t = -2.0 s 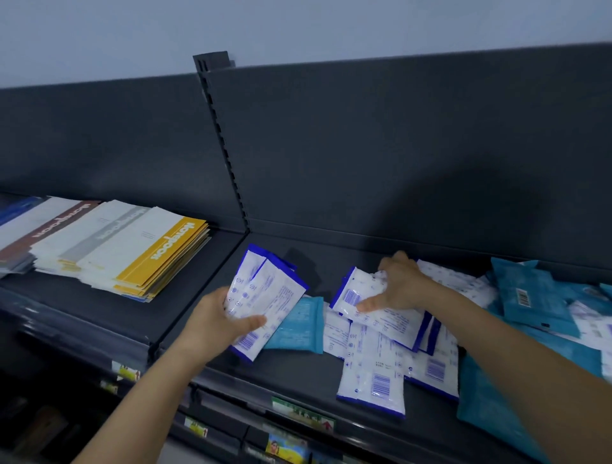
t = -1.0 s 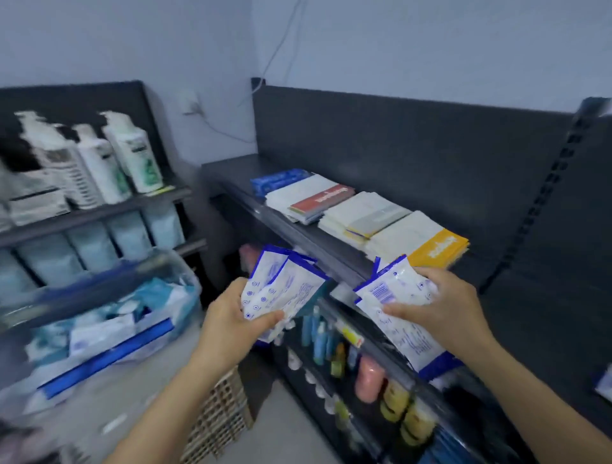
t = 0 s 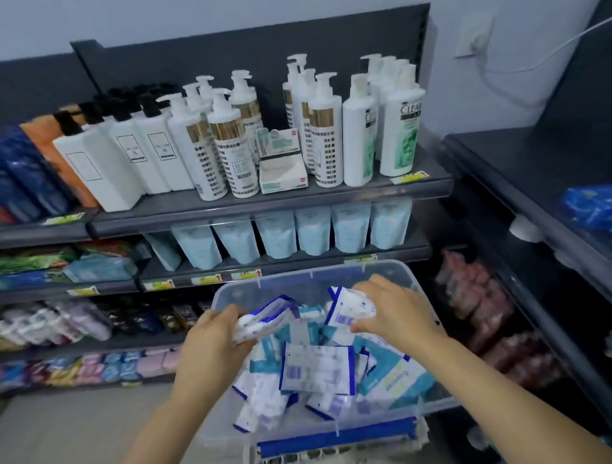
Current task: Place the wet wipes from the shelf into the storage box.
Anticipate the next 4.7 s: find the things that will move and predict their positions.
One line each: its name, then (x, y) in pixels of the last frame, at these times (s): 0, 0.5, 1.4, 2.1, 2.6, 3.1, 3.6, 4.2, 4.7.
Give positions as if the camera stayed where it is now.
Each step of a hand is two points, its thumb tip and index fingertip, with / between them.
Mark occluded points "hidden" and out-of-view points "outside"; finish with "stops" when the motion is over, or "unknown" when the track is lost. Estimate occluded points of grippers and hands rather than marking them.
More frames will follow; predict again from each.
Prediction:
bunch of white and blue wipe packs: (266, 320) (289, 331) hidden hidden hidden hidden hidden hidden hidden
bunch of white and blue wipe packs: (350, 308) (335, 318) hidden hidden hidden hidden hidden hidden hidden
left hand: (256, 339)/(245, 323) (288, 345)/(287, 329) outside unknown
right hand: (343, 322)/(348, 284) (338, 344)/(342, 329) unknown

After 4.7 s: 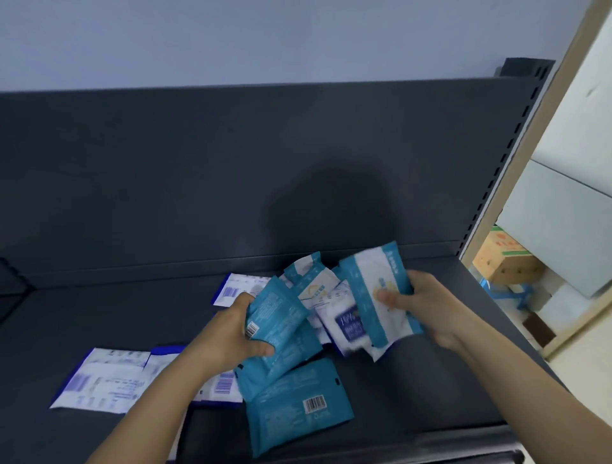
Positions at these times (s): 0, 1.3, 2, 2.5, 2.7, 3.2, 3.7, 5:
bunch of teal wipe packs: (275, 330) (228, 344) (160, 307) outside outside hidden hidden hidden
teal and white wipe pack: (381, 294) (335, 314) (329, 284) (213, 299) (136, 338) outside hidden hidden
75% alcohol wipe pack: (346, 321) (307, 336) (278, 298) (157, 333) (66, 391) outside hidden hidden
left hand: (275, 350)/(265, 314) (224, 381)/(221, 315) (186, 324)/(152, 285) (47, 418)/outside outside unknown
right hand: (375, 295)/(374, 288) (334, 309)/(342, 289) (320, 283)/(330, 270) (206, 301)/(207, 289) (126, 343)/(128, 325) outside unknown

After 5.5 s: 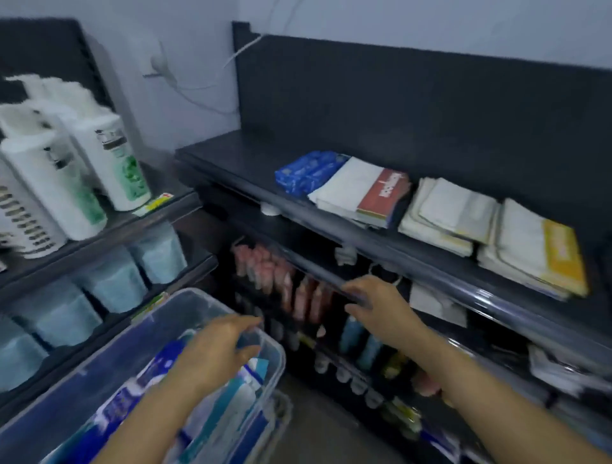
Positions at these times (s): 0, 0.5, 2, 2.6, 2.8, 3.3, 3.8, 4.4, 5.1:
left hand: (262, 342)/(263, 315) (551, 347)/(544, 318) outside outside outside outside outside outside outside
right hand: (343, 302)/(336, 285) outside outside outside outside outside outside outside outside

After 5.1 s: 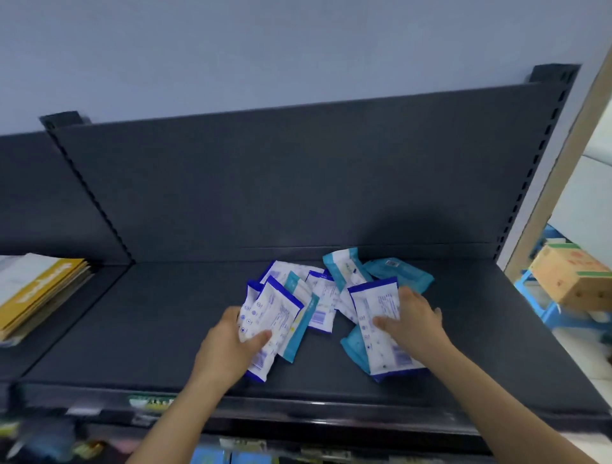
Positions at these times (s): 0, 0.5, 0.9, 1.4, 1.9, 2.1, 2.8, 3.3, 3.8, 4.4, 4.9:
large teal wipe pack: (356, 348) (333, 351) (223, 329) (156, 347) (28, 369) outside outside hidden hidden hidden hidden
bunch of white and blue wipe packs: (268, 323) (231, 325) (150, 328) (109, 329) (5, 350) outside outside hidden outside outside hidden
bunch of white and blue wipe packs: (384, 327) (364, 327) (271, 303) (216, 324) (111, 337) outside outside outside outside outside hidden
teal-striped wipe pack bunched with white packs: (300, 316) (270, 325) (202, 334) stops
left hand: (267, 331)/(250, 320) (231, 329)/(208, 320) (153, 330)/(130, 323) (101, 325)/(87, 319) outside outside outside unknown
right hand: (374, 315)/(393, 296) (351, 315)/(366, 298) (260, 294)/(274, 278) (204, 313)/(218, 297) (106, 325)/(113, 310) outside outside outside outside outside outside

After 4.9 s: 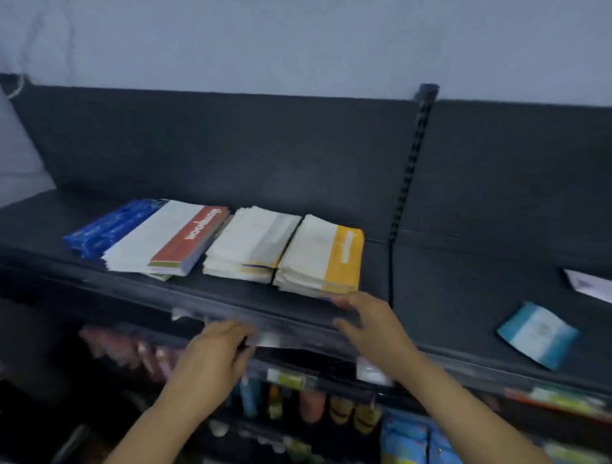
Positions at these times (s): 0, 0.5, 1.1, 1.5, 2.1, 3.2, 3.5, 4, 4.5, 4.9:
teal-striped wipe pack bunched with white packs: (537, 335) (537, 335) (542, 319) (574, 311) outside (590, 303) (606, 307) (604, 321) outside (610, 404)
left hand: (247, 360)/(255, 337) (498, 320)/(500, 301) (557, 309)/(549, 280) (597, 295)/(589, 291) outside outside/(574, 265) outside outside/(597, 293) outside outside/(611, 384)
right hand: (333, 316)/(327, 293) (557, 337)/(554, 318) outside outside outside outside outside outside outside outside

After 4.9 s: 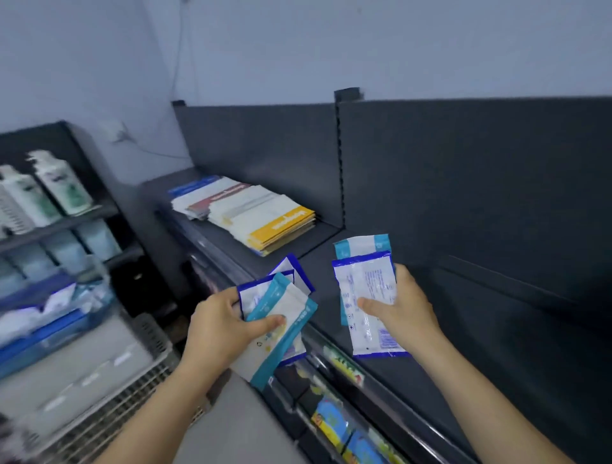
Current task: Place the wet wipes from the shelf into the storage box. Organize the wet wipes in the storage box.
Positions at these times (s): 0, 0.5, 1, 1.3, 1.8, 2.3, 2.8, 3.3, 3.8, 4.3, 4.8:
teal-striped wipe pack bunched with white packs: (274, 327) (38, 385) outside outside outside outside outside outside outside (23, 321) (24, 324)
white wipe pack bunched with teal packs: (370, 303) (135, 326) outside outside (13, 274) outside stops
left hand: (283, 319)/(261, 304) (43, 369)/(15, 369) outside outside outside outside outside outside outside outside outside
right hand: (357, 300)/(374, 274) (133, 329)/(147, 304) outside/(9, 326) outside/(4, 301) (19, 278)/(22, 264) (46, 276)/(43, 265) (29, 301)/(31, 296) outside outside (18, 313)/(24, 312) (4, 315)/(13, 308)

